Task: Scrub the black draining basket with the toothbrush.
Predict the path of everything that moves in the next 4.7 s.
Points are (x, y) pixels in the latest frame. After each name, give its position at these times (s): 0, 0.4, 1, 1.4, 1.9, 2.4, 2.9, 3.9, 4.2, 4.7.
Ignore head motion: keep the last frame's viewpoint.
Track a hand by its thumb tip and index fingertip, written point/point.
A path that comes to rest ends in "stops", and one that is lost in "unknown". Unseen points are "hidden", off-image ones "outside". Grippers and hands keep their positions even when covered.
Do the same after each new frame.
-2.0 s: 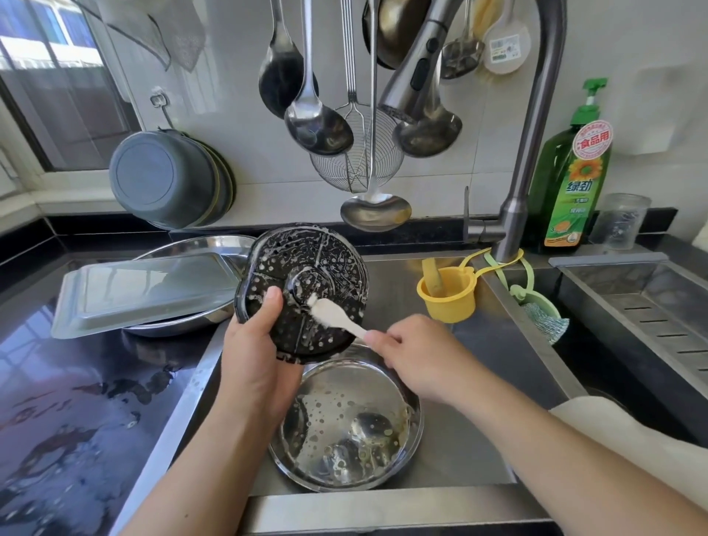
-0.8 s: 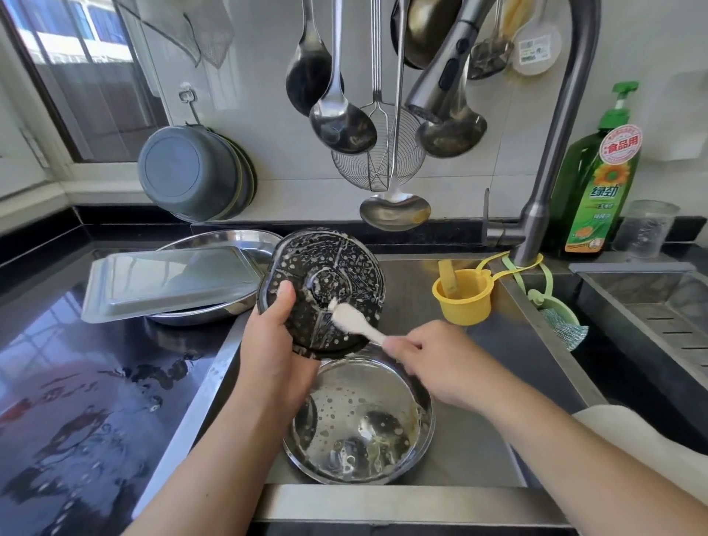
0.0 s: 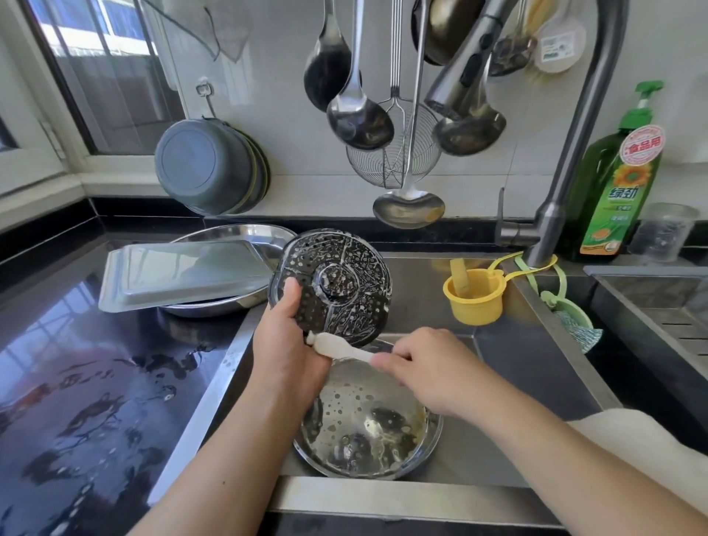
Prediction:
black perforated draining basket: (333, 287) (343, 289) (333, 283) (336, 283) (341, 286) (333, 284) (322, 285) (367, 312) (383, 319) (386, 319)
white toothbrush: (345, 350) (355, 350) (406, 305) (404, 303) (388, 313) (380, 335) (379, 336) (405, 303) (394, 299) (398, 292)
left hand: (295, 281)/(323, 273) (305, 280)/(337, 273) (289, 280)/(324, 268) (293, 278)/(329, 267) (299, 279)/(334, 269) (289, 279)/(324, 266) (280, 278)/(313, 263) (339, 292)/(361, 284) (370, 351)/(384, 301) (372, 358)/(389, 302)
right hand: (367, 354)/(410, 384) (379, 351)/(424, 382) (429, 314)/(453, 352) (426, 316)/(449, 356) (412, 324)/(436, 365) (400, 345)/(432, 384) (404, 345)/(437, 384) (426, 313)/(445, 355) (414, 313)/(434, 355) (414, 304)/(436, 348)

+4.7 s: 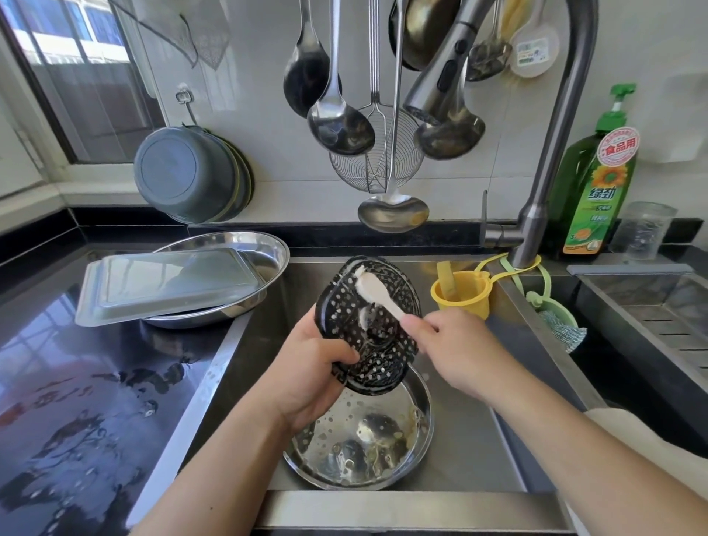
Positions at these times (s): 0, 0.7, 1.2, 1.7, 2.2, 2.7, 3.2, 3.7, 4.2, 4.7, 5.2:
black perforated draining basket: (371, 325) (375, 337) (378, 340) (372, 329) (361, 320) (321, 297) (329, 296) (335, 292) (369, 317) (358, 309) (341, 296)
white toothbrush: (383, 297) (361, 324) (378, 297) (353, 332) (354, 337) (369, 310) (373, 309) (346, 339) (369, 297) (385, 291) (362, 318)
left hand: (357, 366)/(374, 308) (356, 377)/(381, 330) (361, 376)/(386, 325) (359, 368)/(379, 323) (352, 362)/(367, 303) (285, 291)/(317, 281) (303, 294)/(329, 289) (303, 289)/(330, 282) (339, 302)/(365, 300) (332, 296)/(356, 298) (306, 286)/(335, 278)
right hand: (399, 309)/(422, 353) (381, 338)/(411, 378) (393, 312)/(422, 355) (375, 338)/(411, 378) (378, 344)/(412, 381) (391, 324)/(415, 366) (396, 320)/(419, 364) (370, 343)/(401, 382) (387, 312)/(417, 353) (400, 305)/(426, 350) (380, 331)/(409, 373)

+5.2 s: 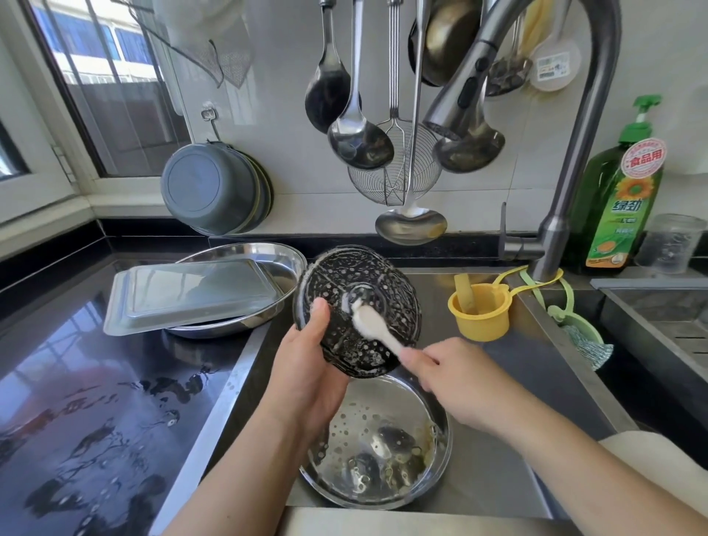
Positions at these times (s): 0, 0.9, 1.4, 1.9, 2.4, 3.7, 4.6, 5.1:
black perforated draining basket: (360, 309) (388, 317) (373, 305) (376, 306) (383, 315) (393, 334) (325, 294) (346, 297)
white toothbrush: (381, 332) (380, 317) (364, 334) (358, 359) (365, 351) (377, 322) (375, 346) (377, 337)
left hand: (326, 298)/(353, 291) (344, 302)/(382, 300) (322, 297)/(370, 292) (328, 300)/(367, 293) (331, 302)/(376, 298) (382, 365)/(389, 319) (307, 312)/(300, 285) (326, 312)/(323, 284)
right hand: (399, 345)/(429, 388) (396, 332)/(428, 378) (388, 347)/(423, 392) (379, 367)/(420, 408) (387, 361)/(433, 401) (397, 333)/(435, 377) (398, 354)/(433, 398) (394, 346)/(421, 392)

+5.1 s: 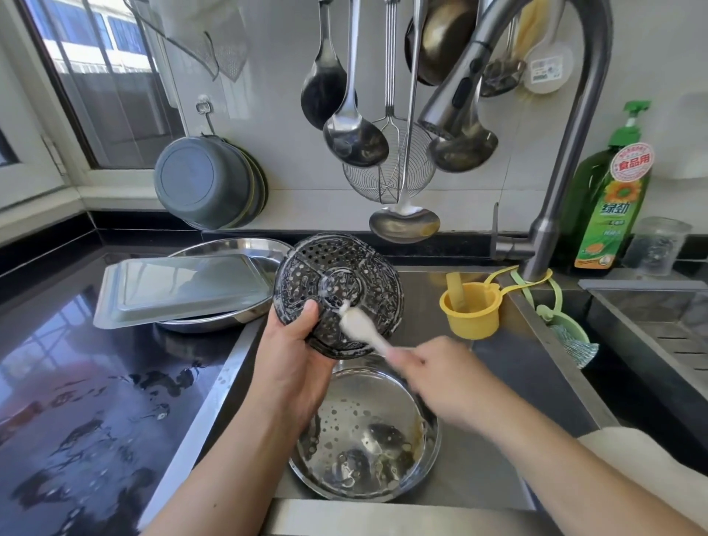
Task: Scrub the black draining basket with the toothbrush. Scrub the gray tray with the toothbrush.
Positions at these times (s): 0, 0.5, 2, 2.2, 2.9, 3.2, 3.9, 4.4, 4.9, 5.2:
black perforated draining basket: (338, 293) (337, 294) (379, 326) (384, 330) (360, 353) (345, 413) (371, 431) stops
white toothbrush: (368, 333) (381, 321) (403, 295) (386, 305) (423, 321) (418, 325) (409, 336) (394, 355) (364, 332) (406, 310)
gray rectangular tray: (184, 288) (184, 288) (184, 288) (184, 288) (184, 288) (184, 288) (184, 288) (184, 288) (180, 275) (169, 261)
left hand: (319, 308)/(316, 280) (315, 308)/(314, 280) (355, 324)/(361, 305) (358, 329)/(365, 310) (342, 340)/(349, 335) (337, 398)/(335, 384) (344, 384)/(354, 377) (132, 345)/(145, 350) (98, 290)/(115, 271) (59, 283)/(84, 270)
right hand: (385, 342)/(410, 388) (392, 334)/(419, 378) (422, 307)/(441, 356) (407, 319)/(425, 368) (439, 329)/(451, 358) (438, 335)/(445, 365) (430, 345)/(442, 377) (411, 364)/(434, 403) (383, 338)/(411, 375) (426, 322)/(443, 365)

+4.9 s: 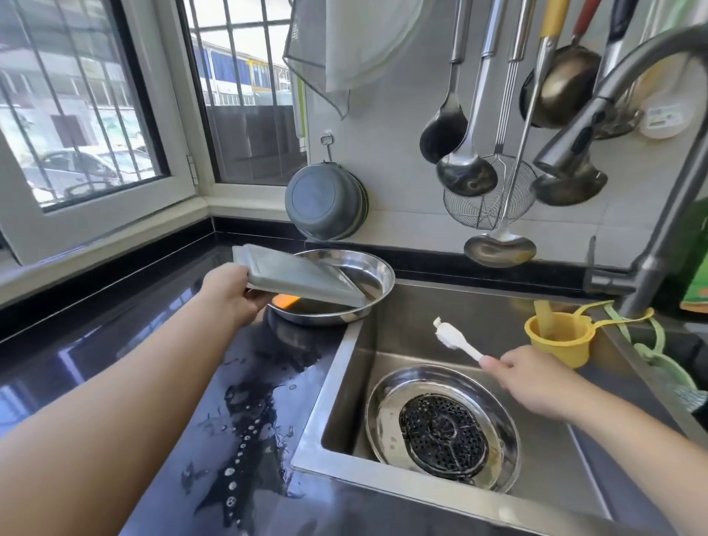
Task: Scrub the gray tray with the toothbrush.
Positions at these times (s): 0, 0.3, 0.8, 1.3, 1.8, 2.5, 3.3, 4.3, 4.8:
white toothbrush: (461, 344) (507, 328) (582, 327) (490, 320) (465, 340) (576, 265) (573, 248) (460, 367) (499, 336)
gray rectangular tray: (299, 276) (302, 264) (437, 372) (448, 373) (464, 393) (482, 377) (480, 377) (471, 394) (496, 406)
left hand: (248, 281)/(258, 268) (238, 272)/(250, 265) (408, 318)/(411, 345) (410, 323)/(432, 323) (429, 325)/(453, 333) (423, 314)/(438, 318) (416, 329)/(425, 330) (409, 344)/(416, 344) (420, 342)/(430, 342)
right hand: (480, 352)/(507, 389) (526, 341)/(542, 383) (601, 345)/(613, 389) (511, 338)/(511, 359) (487, 355)/(506, 384) (587, 275)/(602, 279) (596, 275)/(600, 278) (489, 377)/(464, 359) (525, 348)/(503, 329)

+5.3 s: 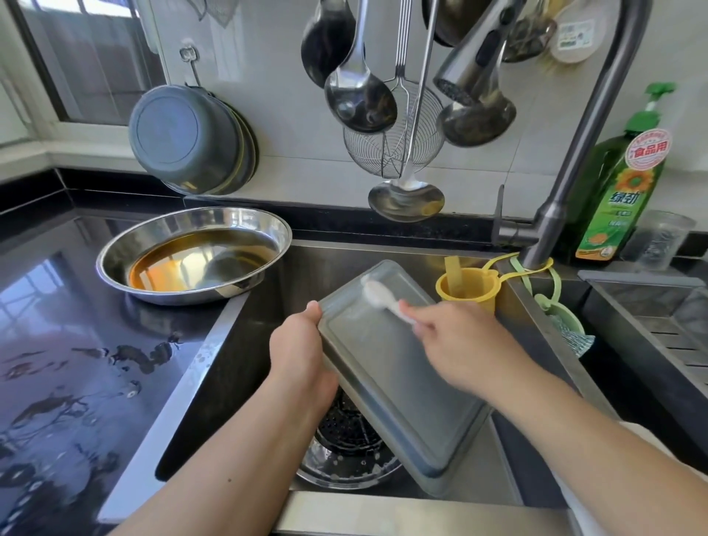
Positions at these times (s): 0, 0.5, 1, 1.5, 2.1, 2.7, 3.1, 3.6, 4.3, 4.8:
white toothbrush: (388, 302) (364, 309) (430, 286) (422, 282) (450, 293) (398, 290) (380, 293) (470, 273) (448, 282) (467, 253)
gray rectangular tray: (400, 374) (401, 375) (392, 371) (382, 366) (387, 377) (401, 384) (398, 377) (389, 359) (376, 330) (402, 345)
left hand: (321, 307)/(341, 310) (338, 302)/(363, 309) (345, 280)/(372, 301) (338, 266)/(364, 296) (342, 269)/(373, 291) (390, 331)/(396, 302) (390, 328)/(396, 299) (354, 298)/(354, 282) (323, 283)/(321, 266) (354, 288)/(354, 274)
right hand: (418, 314)/(395, 290) (396, 333)/(371, 305) (456, 301)/(434, 281) (456, 292)/(430, 273) (483, 293)/(460, 280) (433, 298)/(410, 279) (424, 301)/(397, 279) (496, 286)/(481, 270) (470, 302)/(459, 281) (486, 279)/(482, 254)

